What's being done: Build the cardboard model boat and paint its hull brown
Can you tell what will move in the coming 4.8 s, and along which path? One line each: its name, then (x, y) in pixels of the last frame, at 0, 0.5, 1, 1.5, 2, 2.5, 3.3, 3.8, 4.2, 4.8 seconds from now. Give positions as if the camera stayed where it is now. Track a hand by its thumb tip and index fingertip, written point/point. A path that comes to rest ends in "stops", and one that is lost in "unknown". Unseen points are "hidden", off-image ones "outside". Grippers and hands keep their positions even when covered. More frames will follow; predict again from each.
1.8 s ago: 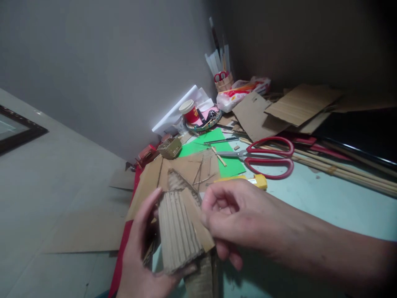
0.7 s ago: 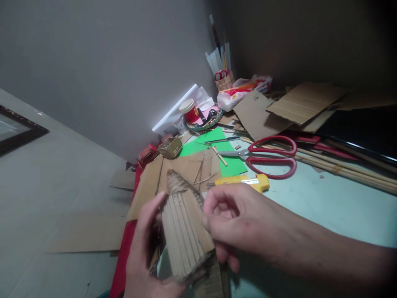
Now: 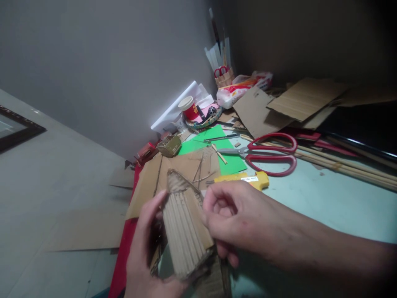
cardboard model boat: (189, 237) (190, 235) (191, 237) (190, 237) (170, 236) (168, 246) (179, 257) (179, 254) (170, 257) (176, 254)
left hand: (208, 251)/(162, 194) (206, 256)/(165, 194) (205, 262)/(164, 196) (207, 260)/(167, 194) (160, 256)/(151, 187) (147, 266)/(154, 188) outside/(163, 199) (177, 296)/(167, 197) (175, 275)/(163, 195) (188, 277)/(167, 198)
right hand: (212, 232)/(210, 228) (215, 231)/(210, 225) (218, 232)/(213, 226) (208, 220)/(210, 224) (201, 180)/(212, 196) (203, 197)/(193, 203) (206, 228)/(197, 232) (205, 222)/(195, 225) (200, 250)/(183, 249) (199, 274)/(186, 264)

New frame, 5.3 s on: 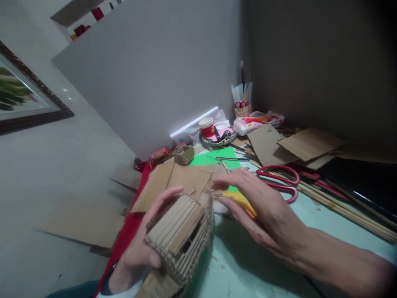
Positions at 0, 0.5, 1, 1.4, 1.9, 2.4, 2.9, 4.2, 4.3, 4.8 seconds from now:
cardboard model boat: (180, 242) (177, 251) (176, 250) (195, 174) (190, 190) (198, 164) (187, 192) (201, 218) (201, 219) (206, 240)
left hand: (159, 269)/(180, 190) (142, 287)/(178, 196) (136, 269)/(178, 192) (171, 199)/(170, 197) (199, 211)/(208, 231) outside/(232, 288) (166, 205)/(169, 200) (178, 202)/(196, 198) (176, 199)/(193, 197) (146, 192)/(153, 190)
right hand: (226, 196)/(213, 189) (212, 203)/(208, 194) (205, 216)/(202, 209) (221, 167)/(225, 158) (208, 189)/(216, 176) (220, 164)/(230, 154) (211, 209)/(218, 190) (199, 234)/(202, 202) (198, 237)/(202, 199) (207, 262)/(210, 211)

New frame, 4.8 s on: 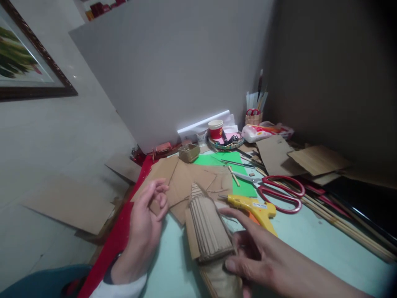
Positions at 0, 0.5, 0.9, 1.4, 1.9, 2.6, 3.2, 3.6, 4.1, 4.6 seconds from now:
cardboard model boat: (210, 238) (213, 263) (213, 263) (216, 269) stops
small cardboard strip: (155, 207) (164, 211) (169, 213) (194, 225) (186, 240) (180, 265) (232, 246) (257, 269) (253, 261) (207, 219)
left hand: (158, 182)/(166, 182) (152, 184)/(175, 192) (155, 185)/(180, 194) (183, 205)/(197, 215) (177, 226)/(172, 221) (173, 232)/(173, 235) (209, 224)/(213, 229) (240, 221)/(233, 218) (240, 226)/(231, 230) (204, 200)/(194, 193)
right hand: (220, 258)/(218, 210) (224, 273)/(222, 240) (245, 282)/(228, 235) (200, 226)/(198, 238) (207, 227)/(207, 231) (221, 217)/(224, 227) (245, 242)/(243, 251) (251, 263)/(252, 260) (251, 247)/(243, 255) (286, 190)/(293, 204)

